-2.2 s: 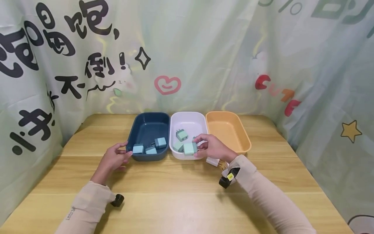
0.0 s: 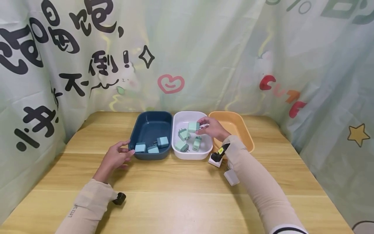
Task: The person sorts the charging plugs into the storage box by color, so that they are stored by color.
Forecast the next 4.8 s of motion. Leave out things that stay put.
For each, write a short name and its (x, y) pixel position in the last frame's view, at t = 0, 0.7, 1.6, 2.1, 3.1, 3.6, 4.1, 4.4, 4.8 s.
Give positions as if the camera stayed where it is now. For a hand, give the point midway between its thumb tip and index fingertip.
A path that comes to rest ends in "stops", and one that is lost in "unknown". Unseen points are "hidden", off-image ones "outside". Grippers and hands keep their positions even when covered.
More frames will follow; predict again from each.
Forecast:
mint green charging plug: (193, 127) (194, 125) (200, 132) stops
right hand: (199, 129) (200, 127) (207, 128) (216, 136) (239, 158) (244, 164) (242, 166) stops

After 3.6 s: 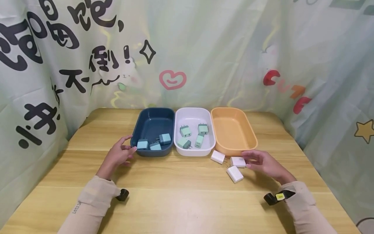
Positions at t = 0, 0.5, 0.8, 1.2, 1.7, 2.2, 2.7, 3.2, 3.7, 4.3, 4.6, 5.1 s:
white charging plug: (238, 162) (237, 163) (238, 163) (237, 162) (240, 160) (239, 159) (237, 156) (236, 148) (233, 139) (231, 133) (230, 130) (227, 125)
right hand: (247, 161) (245, 163) (244, 164) (243, 164) (246, 162) (245, 161) (244, 158) (243, 150) (240, 141) (238, 135) (237, 132) (234, 127)

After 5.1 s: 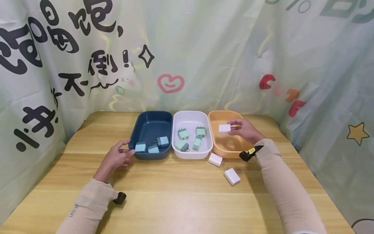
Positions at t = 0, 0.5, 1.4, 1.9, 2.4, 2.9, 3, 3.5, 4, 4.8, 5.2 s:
white charging plug: (224, 128) (224, 128) (227, 147) stops
white charging plug: (232, 177) (232, 177) (232, 177) (232, 177) (232, 177) (232, 177) (232, 176) (232, 176) (233, 171) (233, 156) (233, 149)
right hand: (231, 129) (231, 129) (238, 134) (245, 139) (241, 164) (237, 177) (237, 178) (237, 178) (238, 173) (238, 157) (237, 150)

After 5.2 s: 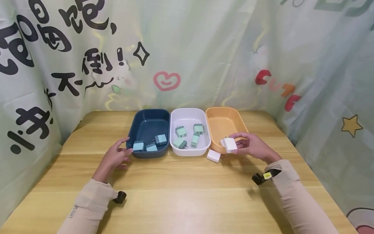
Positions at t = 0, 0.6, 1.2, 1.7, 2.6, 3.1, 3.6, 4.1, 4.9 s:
white charging plug: (230, 145) (228, 138) (226, 134) (224, 130) (223, 125) (223, 125) (215, 133) stops
right hand: (235, 146) (233, 139) (232, 135) (229, 131) (228, 125) (229, 126) (230, 125) (232, 125) (228, 142)

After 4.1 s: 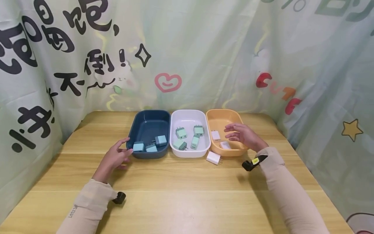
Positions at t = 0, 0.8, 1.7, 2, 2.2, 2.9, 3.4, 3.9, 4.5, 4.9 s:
white charging plug: (213, 158) (213, 158) (212, 158) (211, 164) (212, 165) (212, 165) (213, 165) (214, 156) (217, 144) (218, 137)
right hand: (232, 127) (228, 144) (218, 159) (217, 162) (217, 165) (216, 166) (217, 167) (218, 159) (222, 145) (224, 138)

